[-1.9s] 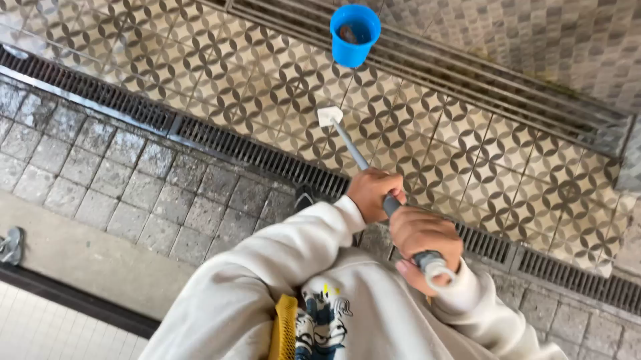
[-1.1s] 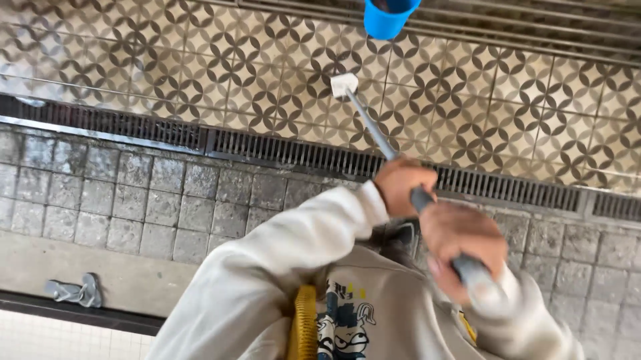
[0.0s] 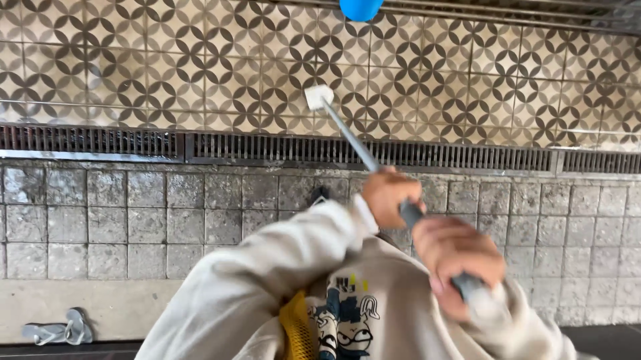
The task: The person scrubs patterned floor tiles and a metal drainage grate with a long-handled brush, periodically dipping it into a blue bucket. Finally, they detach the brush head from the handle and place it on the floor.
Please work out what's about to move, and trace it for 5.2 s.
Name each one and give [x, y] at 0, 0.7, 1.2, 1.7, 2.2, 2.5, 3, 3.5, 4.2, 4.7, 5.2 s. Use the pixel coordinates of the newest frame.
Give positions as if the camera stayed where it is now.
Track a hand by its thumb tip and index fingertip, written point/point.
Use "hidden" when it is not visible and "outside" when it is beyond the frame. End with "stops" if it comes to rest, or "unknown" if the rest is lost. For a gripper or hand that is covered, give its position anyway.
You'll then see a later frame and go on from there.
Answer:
long-handled gray scrub brush with white head: [367, 158] [367, 138] [370, 146] [383, 149] [385, 156] [392, 139] [398, 138] [398, 126] [405, 182] [412, 173] [414, 151]
left hand: [425, 206]/[407, 206] [420, 183]/[403, 178] [419, 190]/[399, 187] [440, 205]/[427, 196] [433, 210]/[418, 204] [434, 190]/[423, 185] [441, 198]/[428, 192] [437, 179]/[423, 176] [447, 233]/[434, 226] [454, 229]/[438, 223] [444, 198]/[432, 194]
right hand: [429, 280]/[445, 282] [415, 237]/[427, 244] [398, 262]/[412, 263] [439, 263]/[449, 265] [432, 275]/[444, 280] [435, 236]/[442, 239] [434, 243]/[442, 246] [421, 230]/[432, 234] [453, 305]/[462, 308] [462, 286]/[471, 292] [445, 247]/[453, 251]

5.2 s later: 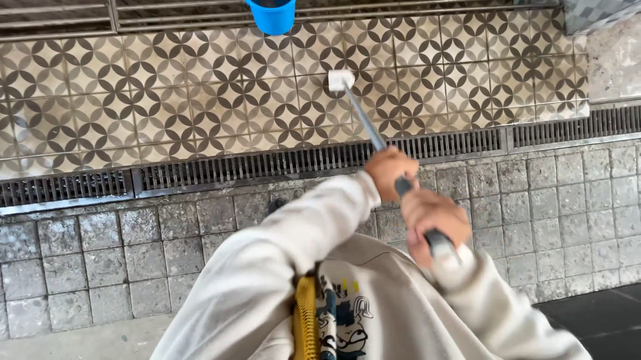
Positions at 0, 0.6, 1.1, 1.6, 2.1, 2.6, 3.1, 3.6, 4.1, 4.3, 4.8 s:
long-handled gray scrub brush with white head: [377, 140] [391, 122] [386, 126] [380, 133] [381, 136] [377, 133] [364, 127] [355, 128] [361, 128] [363, 155] [367, 146]
left hand: [417, 182]/[404, 181] [436, 171]/[420, 168] [423, 169]/[411, 159] [421, 176]/[408, 174] [424, 176]/[409, 177] [429, 178]/[413, 175] [419, 168]/[401, 170] [410, 167]/[390, 167] [424, 164]/[408, 158] [420, 198]/[402, 201] [409, 191]/[399, 189]
right hand: [411, 225]/[419, 228] [453, 206]/[456, 208] [458, 202]/[460, 207] [431, 223]/[437, 227] [427, 227]/[439, 230] [423, 223]/[431, 226] [397, 215]/[407, 219] [401, 208]/[408, 211] [427, 198]/[438, 209] [414, 277]/[426, 275] [406, 253]/[410, 254]

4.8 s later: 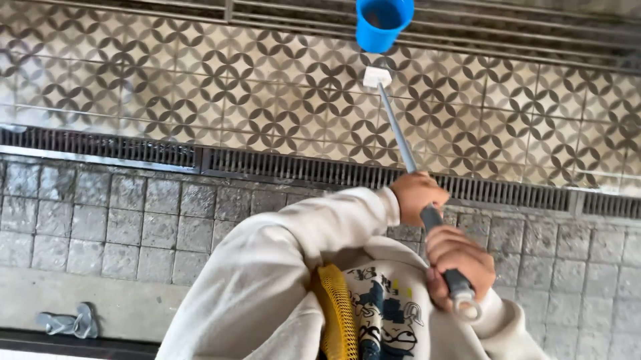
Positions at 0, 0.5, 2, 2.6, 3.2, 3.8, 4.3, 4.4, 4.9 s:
long-handled gray scrub brush with white head: [408, 160] [391, 190] [310, 152] [305, 123] [297, 127] [302, 165] [299, 164] [303, 145] [306, 128]
left hand: [439, 213]/[428, 208] [424, 239]/[413, 231] [366, 235]/[358, 225] [366, 207]/[356, 193] [345, 200]/[334, 185] [352, 248]/[339, 228] [351, 243]/[342, 226] [350, 223]/[341, 206] [341, 203]/[336, 194]
right hand: [436, 265]/[441, 267] [434, 301]/[448, 306] [305, 250]/[320, 249] [310, 214]/[318, 216] [288, 216]/[299, 221] [279, 270]/[292, 276] [281, 268]/[296, 272] [293, 227]/[303, 236] [281, 216]/[289, 218]

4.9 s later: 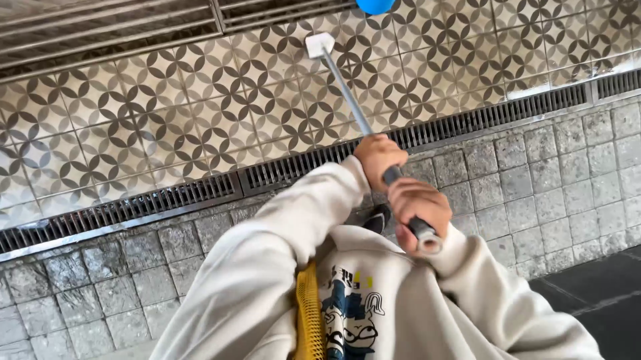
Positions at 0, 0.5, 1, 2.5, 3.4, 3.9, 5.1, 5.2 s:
long-handled gray scrub brush with white head: [363, 124] [371, 127] [381, 134] [388, 170] [371, 164] [371, 168] [374, 139] [373, 139]
left hand: [403, 183]/[396, 176] [422, 181]/[411, 169] [439, 190]/[422, 180] [452, 228]/[437, 214] [439, 215]/[423, 203] [444, 216]/[428, 203] [433, 183]/[421, 170] [427, 189]/[418, 176]
right hand: [401, 227]/[410, 226] [432, 219]/[438, 221] [445, 238]/[452, 241] [464, 288]/[476, 286] [462, 279]/[463, 274] [451, 291]/[467, 286] [446, 225]/[450, 226] [449, 243]/[452, 241]

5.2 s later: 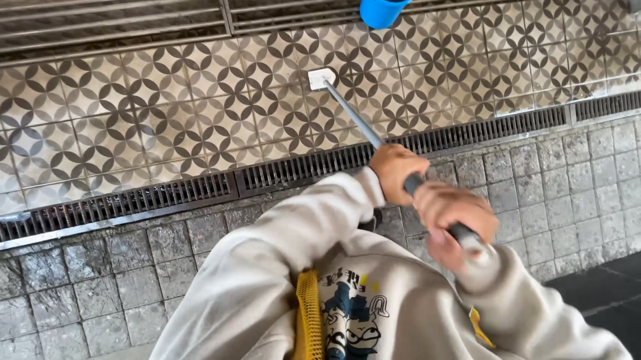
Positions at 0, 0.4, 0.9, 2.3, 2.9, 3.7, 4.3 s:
long-handled gray scrub brush with white head: [373, 138] [375, 145] [383, 145] [393, 146] [386, 161] [381, 173] [372, 178]
left hand: [420, 192]/[412, 179] [407, 200]/[403, 188] [429, 202]/[421, 191] [451, 207]/[438, 192] [444, 210]/[432, 195] [450, 235]/[438, 221] [438, 229]/[430, 215]
right hand: [447, 229]/[449, 230] [414, 244]/[422, 245] [435, 229]/[444, 236] [483, 243]/[486, 246] [469, 242]/[474, 242] [494, 307]/[480, 284] [462, 280]/[465, 276]

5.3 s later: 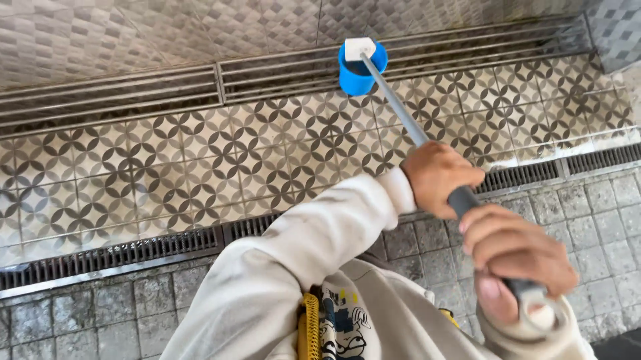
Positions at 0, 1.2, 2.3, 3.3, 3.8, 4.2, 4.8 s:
long-handled gray scrub brush with white head: [416, 133] [465, 115] [312, 201] [315, 190] [318, 173] [322, 182] [327, 157]
left hand: [466, 203]/[462, 187] [558, 180]/[539, 166] [391, 261]/[379, 243] [387, 241]/[374, 228] [382, 219]/[373, 208] [388, 234]/[377, 224] [390, 207]/[380, 197]
right hand: [483, 277]/[487, 273] [608, 247]/[633, 240] [378, 287]/[383, 290] [367, 271]/[373, 270] [369, 240]/[377, 237] [383, 263]/[388, 263] [376, 227]/[385, 229]

